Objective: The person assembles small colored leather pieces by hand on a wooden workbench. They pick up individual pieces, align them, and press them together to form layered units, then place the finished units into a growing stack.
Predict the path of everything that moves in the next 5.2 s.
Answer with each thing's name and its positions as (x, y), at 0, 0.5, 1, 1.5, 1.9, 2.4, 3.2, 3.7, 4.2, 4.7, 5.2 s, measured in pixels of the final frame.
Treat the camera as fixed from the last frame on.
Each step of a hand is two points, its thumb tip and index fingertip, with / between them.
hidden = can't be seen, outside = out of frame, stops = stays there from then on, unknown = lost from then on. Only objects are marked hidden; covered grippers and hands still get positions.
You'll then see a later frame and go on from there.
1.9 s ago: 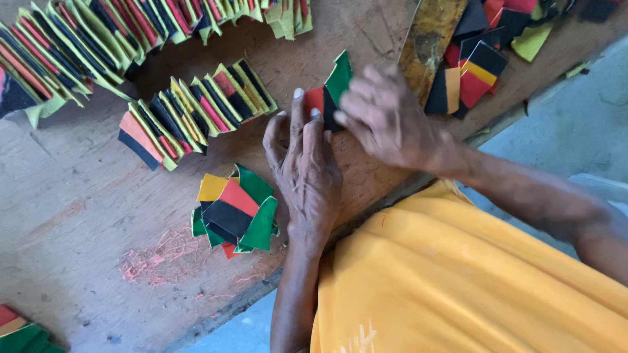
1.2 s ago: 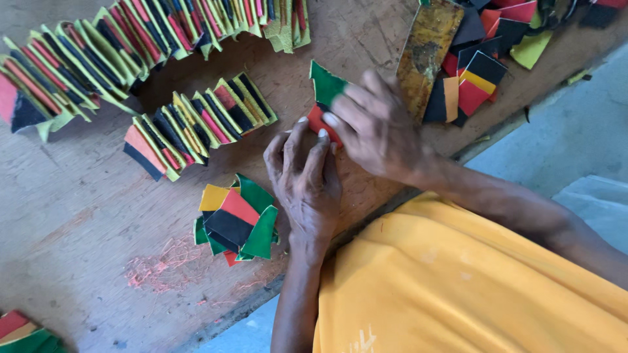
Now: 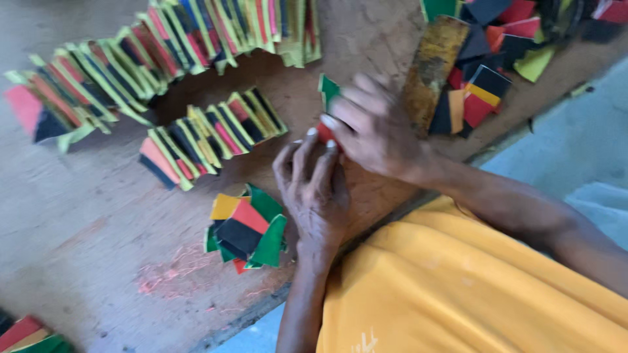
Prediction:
red, black and green leather unit: (328, 110) (344, 114) (345, 117) (359, 122) (365, 146) (374, 145) (374, 138) (377, 139) (352, 196) (278, 247) (272, 277)
left hand: (336, 159)/(332, 144) (337, 158)/(334, 145) (339, 159)/(336, 144) (357, 158)/(316, 130) (346, 151)/(342, 136) (356, 162)/(328, 121) (350, 154)/(325, 128) (350, 152)/(324, 129) (312, 204)/(303, 194) (280, 236)/(199, 228) (273, 239)/(188, 237)
right hand: (330, 128)/(343, 125) (330, 130)/(344, 129) (361, 156)/(369, 153) (343, 44)/(361, 38) (380, 144)/(372, 73) (361, 139)/(353, 116) (364, 96)/(361, 87) (363, 95)/(361, 85) (345, 163)/(327, 145) (282, 219)/(259, 188) (307, 219)/(280, 214)

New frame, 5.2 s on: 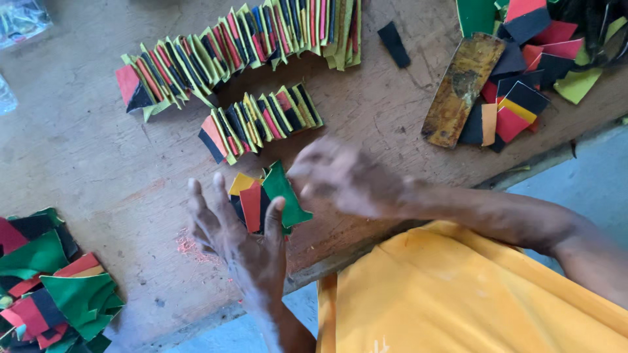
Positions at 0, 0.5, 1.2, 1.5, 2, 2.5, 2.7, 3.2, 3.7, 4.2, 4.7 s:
green leather piece with yellow backing: hidden hidden (354, 16) (361, 19) outside (363, 130) (393, 124) (418, 76) (385, 78) (380, 80) (380, 80)
black and red leather piece: hidden hidden hidden (353, 35) outside (363, 96) (359, 109) (343, 90) (350, 94) stops
left hand: (283, 198)/(215, 175) (353, 87)/(345, 22) (345, 64)/outside (341, 61)/outside (329, 66)/(354, 19) (346, 96)/(359, 80) (343, 102)/(345, 74) (340, 98)/(321, 63) (354, 97)/(345, 78) (351, 96)/(345, 82) (354, 97)/(347, 84)
right hand: (315, 187)/(292, 176) (350, 46)/(368, 32) (359, 35)/(364, 24) (378, 22)/(376, 12) (448, 3)/outside (385, 130)/(381, 105) (389, 128)/(379, 123) (417, 98)/(419, 66) (397, 90)/(386, 69) (394, 94)/(383, 74) (395, 95)/(384, 73)

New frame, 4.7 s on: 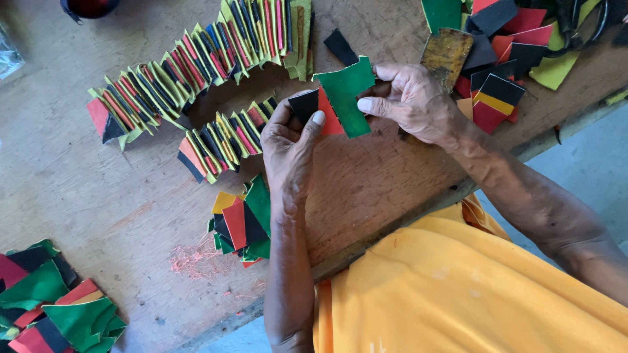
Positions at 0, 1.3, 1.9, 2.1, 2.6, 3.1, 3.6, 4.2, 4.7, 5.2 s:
green leather piece with yellow backing: (346, 93) (345, 102) (353, 93) (353, 93) (354, 100) (358, 106) (359, 101) (353, 104) (351, 95) (350, 96)
black and red leather piece: (316, 110) (324, 120) (326, 126) (327, 125) (325, 129) (329, 129) (331, 125) (329, 126) (323, 116) (320, 116)
left hand: (321, 113)/(314, 101) (328, 115)/(322, 100) (321, 114)/(326, 106) (326, 114)/(327, 105) (327, 113)/(327, 104) (335, 118)/(332, 111) (337, 122)/(328, 102) (335, 121)/(325, 103) (340, 123)/(332, 107) (339, 123)/(331, 111)
right hand: (362, 106)/(350, 85) (362, 105)/(346, 89) (353, 101)/(350, 91) (354, 102)/(349, 90) (353, 109)/(351, 98) (350, 112)/(351, 100) (353, 109)/(354, 94) (348, 113)/(351, 99) (357, 119)/(359, 108) (352, 124)/(353, 116)

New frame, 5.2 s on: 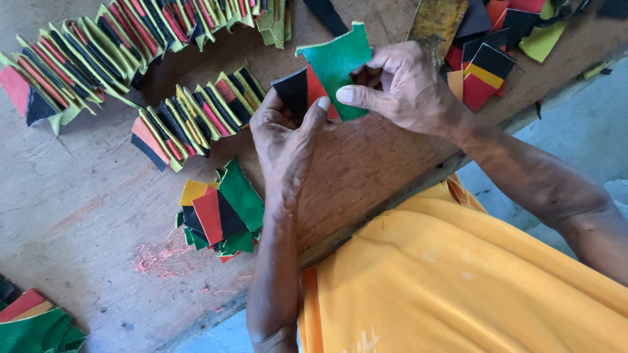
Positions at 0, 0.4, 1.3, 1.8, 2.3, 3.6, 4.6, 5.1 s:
green leather piece with yellow backing: (339, 67) (339, 64) (343, 53) (346, 56) (350, 68) (350, 110) (352, 86) (331, 84)
black and red leather piece: (304, 91) (303, 89) (303, 77) (304, 82) (310, 91) (324, 125) (337, 117) (334, 116)
left hand: (326, 99)/(316, 85) (324, 101)/(314, 79) (329, 103)/(308, 73) (328, 100)/(319, 80) (335, 103)/(318, 83) (331, 110)/(327, 103) (345, 132)/(330, 109) (340, 130)/(329, 110)
right hand: (342, 101)/(343, 91) (355, 103)/(355, 90) (348, 99)/(343, 87) (337, 108)/(350, 79) (349, 98)/(345, 101) (364, 71)/(359, 78) (343, 110)/(357, 105) (328, 97)/(340, 93)

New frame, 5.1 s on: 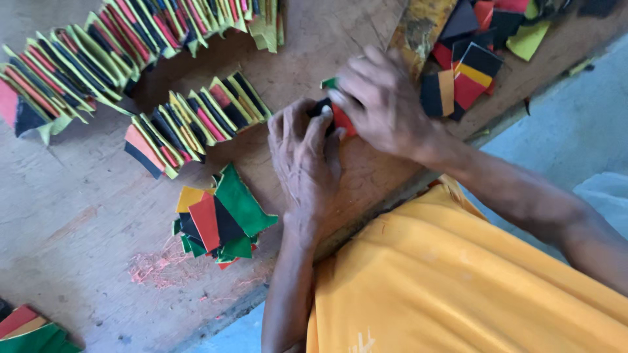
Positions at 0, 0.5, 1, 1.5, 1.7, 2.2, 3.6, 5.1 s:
green leather piece with yellow backing: (331, 84) (328, 86) (351, 82) (332, 85) (338, 82) (355, 89) (358, 88) (340, 87)
stained yellow-brown flat plate: (419, 31) (419, 31) (419, 31) (419, 31) (419, 31) (419, 31) (426, 48) (438, 31)
right hand: (328, 98)/(340, 93) (330, 97)/(348, 96) (342, 111)/(354, 110) (335, 94)/(353, 91) (342, 110)/(359, 104) (359, 128)/(375, 121) (352, 124)/(365, 119) (343, 102)/(364, 98)

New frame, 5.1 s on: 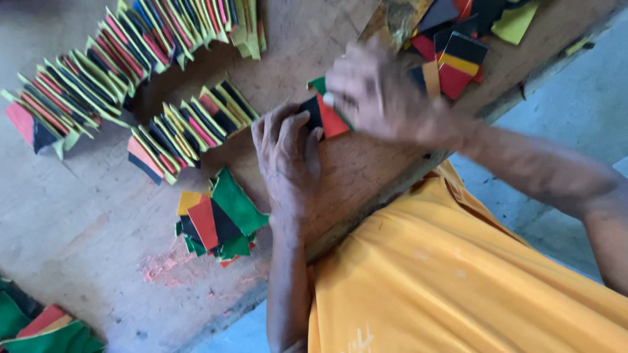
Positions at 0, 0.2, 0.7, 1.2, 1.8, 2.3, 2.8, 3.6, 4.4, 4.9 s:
green leather piece with yellow backing: (319, 86) (337, 81) (344, 73) (353, 99) (319, 73) (307, 87) (302, 86) (305, 86) (319, 132) (259, 224)
black and red leather piece: (324, 117) (325, 116) (318, 107) (331, 111) (317, 119) (306, 127) (301, 127) (306, 126) (296, 158) (218, 225)
left hand: (317, 129)/(307, 113) (309, 131)/(308, 114) (311, 128)/(308, 116) (316, 128)/(308, 112) (319, 125)/(290, 114) (304, 125)/(286, 110) (303, 126)/(284, 110) (313, 126)/(288, 111) (308, 150)/(287, 134) (221, 205)/(170, 193)
right hand: (324, 101)/(344, 95) (338, 115)/(356, 115) (315, 119)/(322, 103) (310, 68)/(338, 57) (330, 100)/(338, 70) (346, 110)/(337, 61) (340, 129)/(333, 112) (327, 116)/(334, 112) (329, 116)/(314, 90) (278, 220)/(264, 199)

